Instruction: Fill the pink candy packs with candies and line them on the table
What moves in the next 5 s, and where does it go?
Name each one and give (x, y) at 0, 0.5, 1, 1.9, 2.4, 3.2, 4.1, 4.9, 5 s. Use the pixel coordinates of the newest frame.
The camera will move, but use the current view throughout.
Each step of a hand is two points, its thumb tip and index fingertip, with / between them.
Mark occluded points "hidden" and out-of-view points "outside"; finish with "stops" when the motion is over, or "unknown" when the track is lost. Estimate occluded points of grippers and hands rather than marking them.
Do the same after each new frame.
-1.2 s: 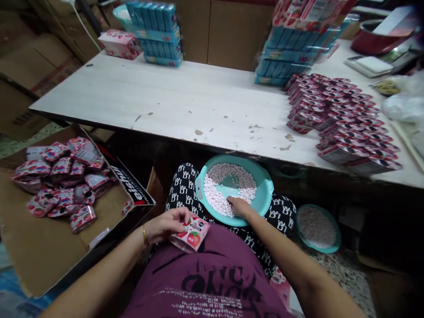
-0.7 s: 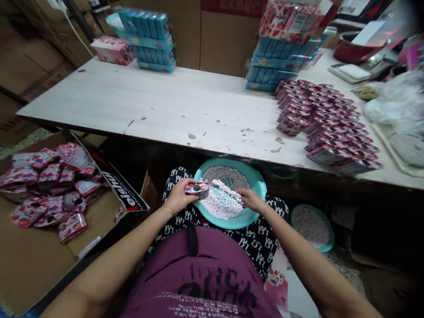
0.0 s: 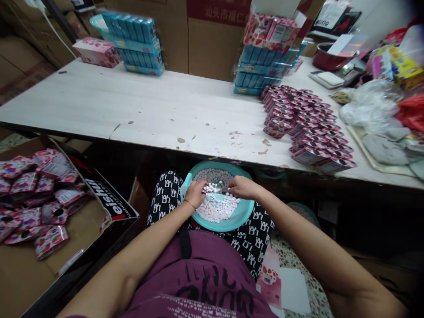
metal scoop: (220, 186) (212, 199) (217, 192) (226, 191) (222, 191) (216, 190) (219, 198) (216, 199) (228, 189)
pink candy pack: (206, 188) (196, 186) (194, 182) (205, 188) (204, 190) (199, 186) (273, 137) stops
pink candy pack: (52, 241) (52, 241) (52, 241) (52, 241) (52, 241) (52, 241) (43, 233) (48, 257) (35, 240)
left hand: (202, 193)/(208, 186) (198, 190)/(197, 181) (196, 186)/(193, 178) (208, 193)/(205, 184) (207, 194)/(206, 185) (194, 190)/(201, 183) (73, 228)/(60, 226) (57, 249)/(53, 245) (46, 235)/(47, 227)
right hand: (232, 191)/(232, 196) (220, 204)/(217, 202) (233, 202)/(225, 199) (239, 196)/(234, 195) (213, 191)/(208, 187) (222, 191)/(217, 189) (245, 171)/(241, 169) (229, 202)/(228, 203) (236, 195)/(234, 195)

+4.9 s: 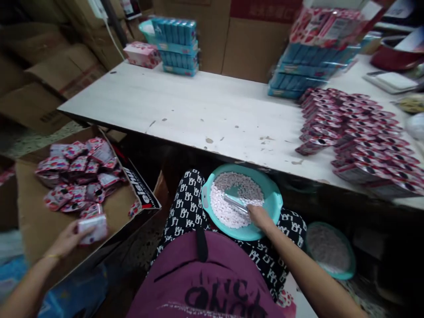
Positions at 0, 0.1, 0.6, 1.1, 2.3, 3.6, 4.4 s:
metal scoop: (237, 203) (252, 195) (231, 207) (250, 194) hidden (250, 192) hidden
pink candy pack: (92, 229) (88, 213) (212, 192) (222, 185) (221, 184) (222, 187) (225, 192)
left hand: (98, 224)/(95, 219) (93, 210)/(94, 203) (206, 195)/(206, 184) (216, 183)/(220, 180) (215, 182)/(218, 178) (217, 185)/(220, 180) (219, 189)/(225, 190)
right hand: (251, 209)/(249, 210) (259, 203)/(257, 202) (237, 210)/(232, 207) (261, 206)/(257, 207) unknown

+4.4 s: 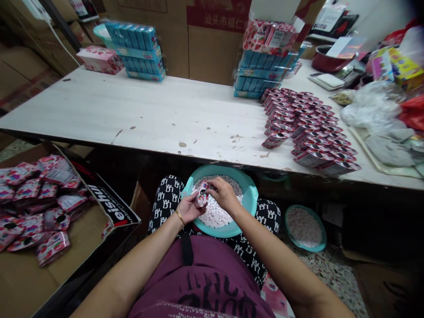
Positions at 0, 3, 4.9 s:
pink candy pack: (201, 195) (274, 145) (274, 145)
pink candy pack: (53, 248) (181, 188) (193, 186)
left hand: (198, 192)/(204, 192) (185, 195)/(180, 184) (199, 191)/(192, 182)
right hand: (207, 191)/(203, 185) (222, 218)/(217, 217) (226, 216)/(219, 212)

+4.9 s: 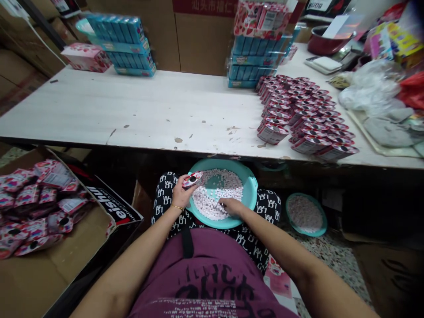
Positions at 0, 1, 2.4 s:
metal scoop: (219, 203) (225, 189) (217, 199)
pink candy pack: (192, 181) (203, 184) (201, 179)
left hand: (198, 185)/(191, 177) (199, 188)/(203, 179) (202, 183)/(202, 174)
right hand: (227, 208)/(220, 205) (240, 193)/(233, 196) (222, 186)/(213, 178)

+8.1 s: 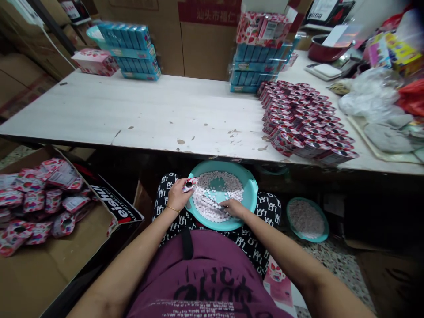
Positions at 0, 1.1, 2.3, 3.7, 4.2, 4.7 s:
pink candy pack: (190, 185) (193, 187) (206, 187) (246, 126) stops
pink candy pack: hidden hidden hidden (55, 233) (56, 230) (104, 203)
left hand: (192, 188)/(190, 181) (193, 192)/(194, 182) (211, 191)/(211, 180) (76, 239)/(58, 228) (67, 229)/(65, 224) (99, 200)/(107, 192)

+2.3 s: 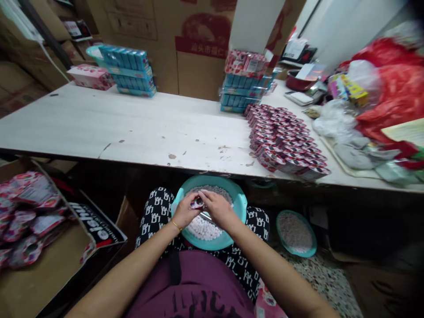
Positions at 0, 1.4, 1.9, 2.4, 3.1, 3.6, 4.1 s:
metal scoop: (208, 218) (208, 218) (207, 215) (208, 224) (214, 207) (216, 206) (203, 222)
pink candy pack: (197, 202) (236, 143) stops
pink candy pack: hidden (19, 259) (20, 256) (86, 222) (194, 202) (197, 202) (183, 198)
left hand: (202, 207)/(202, 196) (44, 266)/(24, 253) (35, 254)/(33, 247) (80, 219)/(91, 210) (193, 208)/(199, 198) (193, 209)/(198, 198) (185, 202)/(184, 193)
right hand: (205, 209)/(199, 193) (219, 226)/(217, 224) (217, 222)/(216, 221) (213, 227)/(210, 226) (228, 214)/(227, 218) (230, 209)/(228, 214) (209, 229)/(203, 226)

